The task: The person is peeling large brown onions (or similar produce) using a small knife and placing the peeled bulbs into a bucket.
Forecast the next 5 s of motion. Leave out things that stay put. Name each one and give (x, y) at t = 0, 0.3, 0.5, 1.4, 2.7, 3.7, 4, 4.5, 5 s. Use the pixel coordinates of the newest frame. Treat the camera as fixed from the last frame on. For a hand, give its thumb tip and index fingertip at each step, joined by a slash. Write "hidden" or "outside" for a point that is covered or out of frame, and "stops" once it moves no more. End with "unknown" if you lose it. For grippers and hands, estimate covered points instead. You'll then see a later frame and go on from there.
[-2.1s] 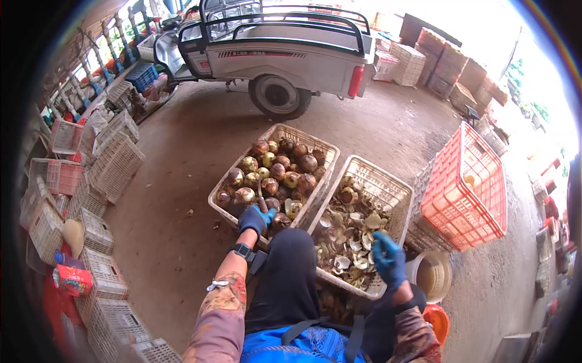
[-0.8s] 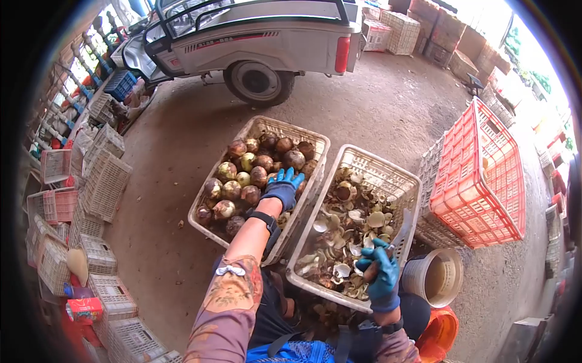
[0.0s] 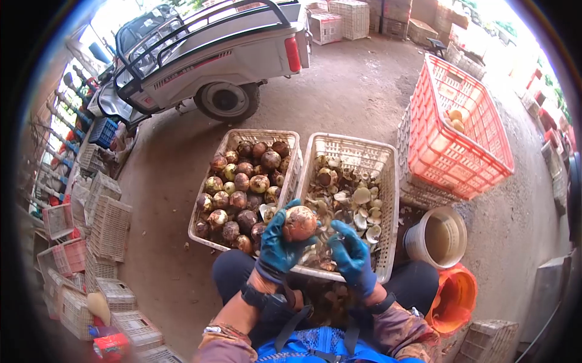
small curved knife: (335, 238) (325, 255) (321, 267) (335, 249) (318, 270) (325, 267) (328, 265) (330, 258) (355, 239)
large brown onion: (299, 223) (304, 246) (305, 248) (320, 252) (302, 252) (304, 254) (309, 254) (310, 251) (320, 248)
left hand: (280, 213)/(300, 204) (282, 238)/(305, 232) (284, 234)/(306, 232) (296, 250)/(300, 226) (281, 239)/(302, 237) (292, 240)/(307, 242) (298, 241)/(309, 240) (295, 235)/(308, 239) (306, 236)/(320, 235)
right hand: (333, 244)/(334, 223) (331, 264)/(330, 242) (327, 278)/(328, 252) (336, 262)/(329, 247) (325, 280)/(324, 265) (330, 275)/(334, 265) (330, 272)/(336, 265) (333, 262)/(338, 257) (346, 245)/(347, 242)

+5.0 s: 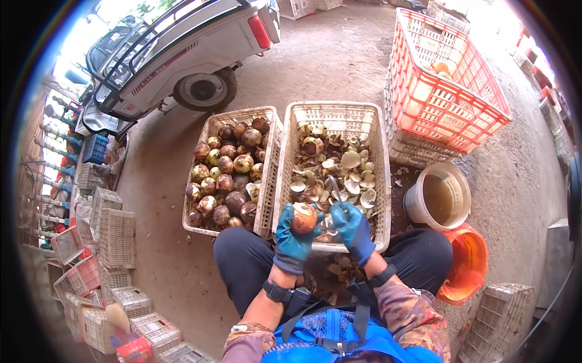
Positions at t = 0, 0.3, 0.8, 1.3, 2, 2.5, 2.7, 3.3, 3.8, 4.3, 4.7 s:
small curved knife: (340, 203) (331, 215) (351, 196) (340, 203) (311, 226) (306, 228) (307, 226) (305, 226) (317, 223) (309, 227) (308, 228)
large brown onion: (303, 218) (310, 224) (308, 222) (313, 211) (299, 220) stops
left hand: (285, 207)/(302, 204) (296, 215)/(305, 209) (291, 221)/(307, 205) (299, 216)/(298, 193) (277, 209)/(296, 205) (279, 210)/(295, 206) (281, 209)/(295, 208) (280, 207)/(294, 208) (274, 209)/(297, 205) (276, 208)/(297, 205) (279, 210)/(295, 209)
right hand: (330, 211)/(333, 208) (318, 220)/(319, 212) (345, 202)/(351, 193) (329, 211)/(321, 198) (316, 235)/(318, 223) (316, 240)/(320, 228) (317, 239)/(321, 226) (316, 240)/(321, 223) (320, 231)/(322, 226) (318, 238)/(320, 229) (320, 238)/(323, 231)

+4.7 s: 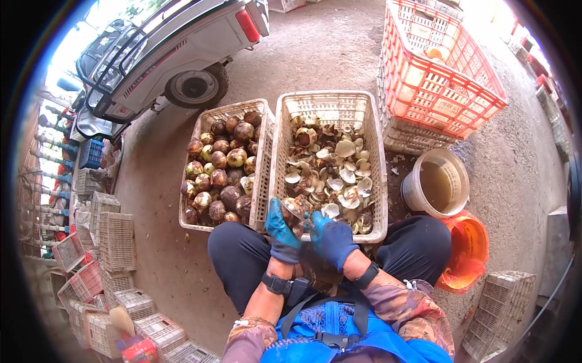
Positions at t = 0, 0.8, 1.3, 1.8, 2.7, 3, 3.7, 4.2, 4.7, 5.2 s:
small curved knife: (303, 220) (305, 214) (309, 212) (303, 216) (310, 211) (313, 210) (334, 187) (357, 181) (328, 191) (323, 192)
large brown onion: (292, 211) (297, 209) (298, 209) (296, 211) (304, 208) (307, 207) (298, 207) (307, 212) (304, 200) (294, 208)
left hand: (272, 202)/(289, 201) (277, 198)/(290, 197) (280, 200)/(292, 195) (279, 200)/(293, 198) (292, 202)/(301, 199) (298, 202)/(303, 198) (284, 204)/(290, 186) (296, 207)/(302, 199) (293, 204)/(297, 190) (274, 200)/(287, 193)
right hand: (315, 230)/(318, 222) (313, 228)/(315, 216) (310, 224)/(315, 219) (315, 229)/(317, 218) (320, 223)/(319, 202) (318, 219)/(318, 206) (322, 198)/(318, 198) (341, 188)/(339, 189) (316, 208)/(315, 189) (312, 209)/(311, 201)

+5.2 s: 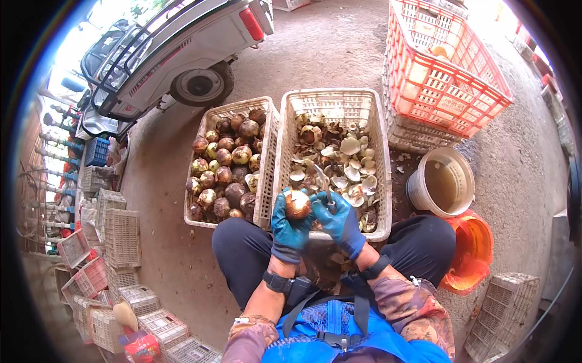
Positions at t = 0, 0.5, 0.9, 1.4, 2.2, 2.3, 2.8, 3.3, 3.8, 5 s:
small curved knife: (326, 190) (343, 183) (333, 185) (317, 211) (334, 218) (331, 208) (320, 212) (327, 208) (326, 184) (319, 198)
large brown onion: (297, 205) (304, 208) (307, 201) (299, 207) (279, 198) (282, 198) (286, 200) (289, 199) (303, 206) (307, 213)
left hand: (277, 197)/(291, 190) (287, 199)/(295, 192) (306, 206)/(302, 187) (311, 215)/(298, 194) (285, 205)/(282, 190) (287, 205)/(280, 189) (295, 206)/(283, 189) (295, 206)/(287, 191) (310, 219)/(298, 191) (317, 217)/(304, 198)
right hand: (314, 206)/(315, 198) (328, 195)/(324, 192) (320, 205)/(315, 194) (323, 225)/(319, 219) (339, 221)/(340, 216) (336, 214)/(337, 208) (333, 217)/(333, 202) (332, 213)/(333, 205) (319, 207)/(321, 190) (323, 212)/(325, 209)

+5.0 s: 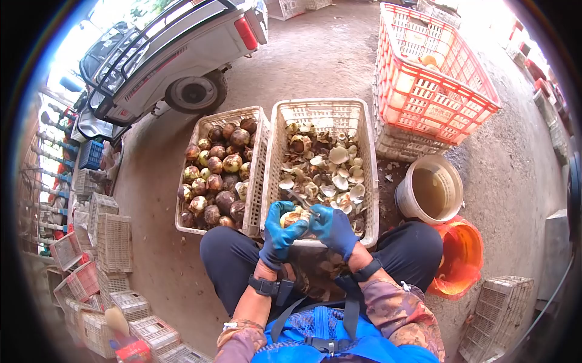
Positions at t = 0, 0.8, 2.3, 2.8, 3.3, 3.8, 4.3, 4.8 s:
small curved knife: (306, 205) (323, 201) (311, 209) (334, 202) (305, 212) (317, 211) (339, 190) (316, 199)
left hand: (304, 223)/(292, 205) (280, 209)/(285, 201) (289, 208)/(292, 204) (275, 203)/(292, 202) (299, 224)/(296, 204) (302, 225)/(301, 208) (310, 224)/(300, 203) (309, 225)/(295, 197)
right hand: (310, 219)/(312, 216) (317, 208)/(319, 193) (304, 224)/(308, 212) (325, 207)/(324, 195) (307, 227)/(299, 211) (313, 215)/(311, 208) (331, 198)/(331, 188) (311, 215)/(305, 206)

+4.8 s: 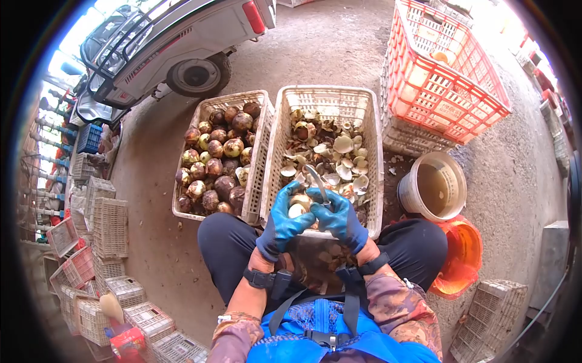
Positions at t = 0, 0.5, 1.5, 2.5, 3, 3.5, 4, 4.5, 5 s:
small curved knife: (321, 189) (342, 178) (324, 198) (327, 191) (464, 64) (465, 118) (503, 115) (542, 137) (401, 159)
large brown onion: (301, 210) (305, 212) (309, 214) (311, 219) (311, 217) (312, 220) (324, 223) (322, 221) (319, 218)
left hand: (313, 216)/(298, 185) (295, 205)/(307, 194) (304, 198)/(310, 194) (303, 201)/(310, 195) (300, 197)/(310, 194) (307, 204)/(313, 199) (317, 201)/(329, 201) (314, 203)/(327, 198) (309, 199)/(321, 194)
right hand: (315, 205)/(309, 196) (333, 190)/(329, 186) (310, 208)/(315, 190) (315, 203)/(313, 202) (450, 63)/(430, 52) (461, 107)/(450, 98) (501, 88)/(489, 83) (534, 97)/(535, 78) (405, 130)/(403, 108)

